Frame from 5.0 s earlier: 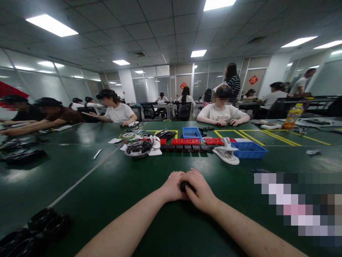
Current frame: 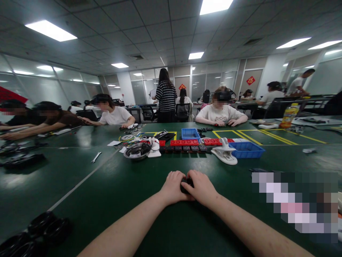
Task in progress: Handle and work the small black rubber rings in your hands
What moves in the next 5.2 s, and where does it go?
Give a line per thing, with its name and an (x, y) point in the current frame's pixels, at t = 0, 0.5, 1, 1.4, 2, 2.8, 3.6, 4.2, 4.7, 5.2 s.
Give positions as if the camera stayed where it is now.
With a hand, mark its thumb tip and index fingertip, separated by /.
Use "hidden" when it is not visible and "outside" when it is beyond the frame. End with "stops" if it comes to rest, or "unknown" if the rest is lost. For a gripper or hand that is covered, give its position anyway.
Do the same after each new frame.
left hand: (192, 199)/(187, 180) (190, 195)/(188, 185) (185, 194)/(190, 186) (188, 194)/(190, 178) (189, 193)/(186, 186) (185, 193)/(188, 188) (188, 192)/(187, 183) (186, 194)/(188, 185) (188, 200)/(192, 186) (191, 199)/(187, 184)
right hand: (184, 182)/(188, 180) (184, 184)/(187, 181) (187, 192)/(185, 200) (188, 187)/(182, 184) (183, 181)/(187, 181) (189, 192)/(182, 193) (183, 185)/(187, 181) (186, 187)/(183, 185) (190, 191)/(184, 193) (184, 185)/(186, 183)

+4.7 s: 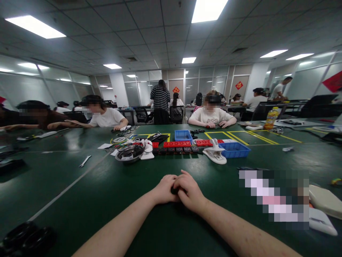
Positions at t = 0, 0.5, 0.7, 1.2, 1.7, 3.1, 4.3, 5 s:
small black rubber ring: (175, 189) (180, 188) (179, 188) (179, 188) (180, 192) (178, 193) (182, 193) (184, 193)
left hand: (181, 200)/(184, 186) (183, 199)/(179, 184) (181, 195)/(179, 186) (182, 196)/(182, 186) (184, 204)/(185, 188) (183, 202)/(184, 194) (185, 202)/(185, 191) (188, 208)/(186, 183)
right hand: (181, 190)/(176, 193) (176, 185)/(179, 183) (177, 183)/(179, 184) (181, 189)/(178, 185) (187, 191)/(179, 191) (184, 196)/(180, 205) (182, 190)/(179, 189) (180, 193)/(180, 183)

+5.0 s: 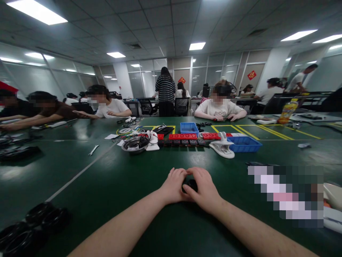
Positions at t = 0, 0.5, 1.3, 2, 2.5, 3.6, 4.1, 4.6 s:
small black rubber ring: (190, 185) (189, 185) (183, 186) (189, 184) (184, 186) (189, 184) (186, 186) (185, 188)
left hand: (194, 200)/(191, 176) (192, 195)/(190, 183) (187, 198)/(189, 188) (193, 194)/(189, 184) (189, 197)/(190, 188) (189, 194)/(188, 184) (189, 196)/(189, 186) (190, 198)/(193, 181)
right hand: (186, 185)/(186, 175) (187, 182)/(190, 181) (191, 193)/(187, 202) (186, 182)/(189, 181) (191, 189)/(184, 191) (187, 184)/(190, 181) (191, 189)/(185, 188) (193, 191)/(181, 185)

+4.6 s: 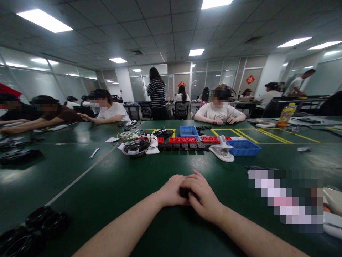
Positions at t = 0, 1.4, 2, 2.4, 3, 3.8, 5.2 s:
left hand: (190, 202)/(193, 185) (188, 199)/(187, 190) (189, 204)/(192, 184) (193, 200)/(190, 188) (190, 200)/(189, 191) (195, 206)/(192, 185) (187, 204)/(192, 192)
right hand: (193, 195)/(181, 189) (190, 190)/(184, 189) (189, 195)/(182, 186) (186, 185)/(189, 186) (187, 189)/(186, 188) (186, 187)/(188, 184) (193, 198)/(185, 202)

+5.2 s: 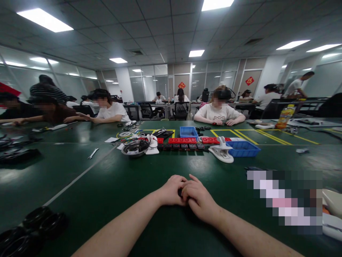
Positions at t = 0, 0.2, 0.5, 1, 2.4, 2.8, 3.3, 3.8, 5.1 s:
left hand: (187, 205)/(191, 192) (190, 206)/(192, 185) (194, 205)/(191, 188) (192, 201)/(190, 188) (192, 202)/(189, 190) (191, 201)/(190, 188) (186, 202)/(188, 194) (191, 204)/(191, 184) (185, 203)/(189, 193)
right hand: (193, 199)/(185, 203) (188, 195)/(184, 186) (186, 185)/(188, 185) (187, 186)/(188, 187) (186, 188)/(189, 189) (186, 187)/(189, 187) (190, 197)/(184, 199) (188, 193)/(184, 185) (190, 198)/(185, 208)

